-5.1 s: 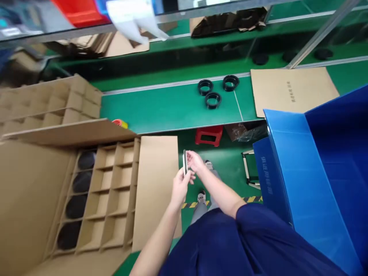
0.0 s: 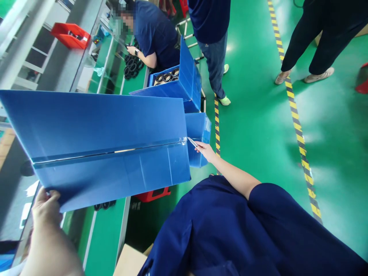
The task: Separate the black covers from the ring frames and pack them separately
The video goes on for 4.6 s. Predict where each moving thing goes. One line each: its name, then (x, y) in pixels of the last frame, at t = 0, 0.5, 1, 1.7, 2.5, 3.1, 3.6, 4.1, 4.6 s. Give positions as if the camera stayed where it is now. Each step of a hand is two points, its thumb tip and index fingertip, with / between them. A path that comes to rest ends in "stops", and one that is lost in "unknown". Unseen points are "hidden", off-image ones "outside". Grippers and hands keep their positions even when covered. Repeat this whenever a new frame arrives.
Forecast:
white utility knife: (193, 143) (193, 147) (214, 134) (16, 161) hidden (15, 177) (76, 209) (104, 195) (52, 230)
blue corrugated plastic box: hidden (105, 147) (130, 145) (98, 196) (108, 185) (130, 168) (104, 158) (103, 159) (110, 160)
right hand: (196, 147)/(192, 142) (197, 151)/(193, 147) (212, 137)/(210, 136) (56, 111)/(76, 118) (22, 10)/(42, 28) (56, 156)/(52, 144) (101, 153)/(68, 151) (102, 150)/(70, 146) (95, 170)/(75, 166)

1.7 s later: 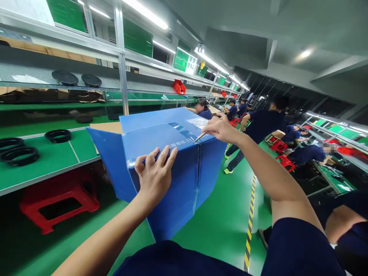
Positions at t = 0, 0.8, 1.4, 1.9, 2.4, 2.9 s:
white utility knife: (201, 136) (233, 119) (171, 127) (41, 134) (58, 149) (76, 140)
blue corrugated plastic box: (170, 165) (174, 165) (182, 168) (162, 146) (152, 143) (160, 149)
left hand: (168, 161)/(178, 149) (172, 156)/(174, 146) (173, 135)/(173, 136) (54, 132)/(59, 138) (72, 145)/(70, 149) (137, 126)/(133, 113)
right hand: (206, 131)/(201, 135) (232, 124)/(228, 125) (180, 134)/(179, 128) (157, 140)/(158, 126) (159, 139)/(160, 125) (146, 143)/(143, 131)

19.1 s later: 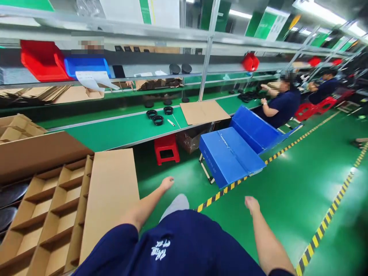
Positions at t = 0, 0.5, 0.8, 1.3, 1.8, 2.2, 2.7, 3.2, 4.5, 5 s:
white utility knife: (171, 123) (171, 123) (168, 119) (206, 131) (219, 133) (219, 134) (229, 149) (259, 184) (249, 178) (244, 180)
left hand: (177, 183)/(174, 182) (177, 125)/(174, 125) (176, 118)/(173, 119) (207, 131)/(205, 132) (182, 151)/(181, 151) (185, 151)/(184, 151) (187, 150)/(186, 149) (198, 145)/(198, 145) (207, 142)/(207, 141) (209, 140)/(209, 140)

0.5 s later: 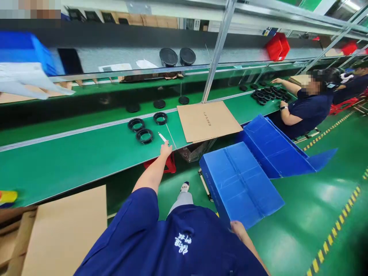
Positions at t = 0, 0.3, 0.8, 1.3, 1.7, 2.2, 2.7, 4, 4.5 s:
white utility knife: (163, 138) (161, 134) (213, 155) (228, 150) (228, 150) (240, 174) (278, 231) (264, 218) (258, 222)
left hand: (173, 145)/(170, 143) (172, 133)/(169, 132) (216, 158)/(212, 157) (180, 182)/(179, 182) (183, 183)/(182, 182) (186, 181)/(186, 179) (201, 175)/(202, 175) (214, 172)/(214, 170) (216, 168)/(216, 167)
right hand: (225, 217)/(231, 226) (231, 195)/(232, 202) (211, 152)/(207, 154) (229, 151)/(228, 152) (228, 152)/(228, 153) (238, 176)/(241, 176) (271, 227)/(273, 231) (264, 217)/(261, 219) (258, 220)/(256, 222)

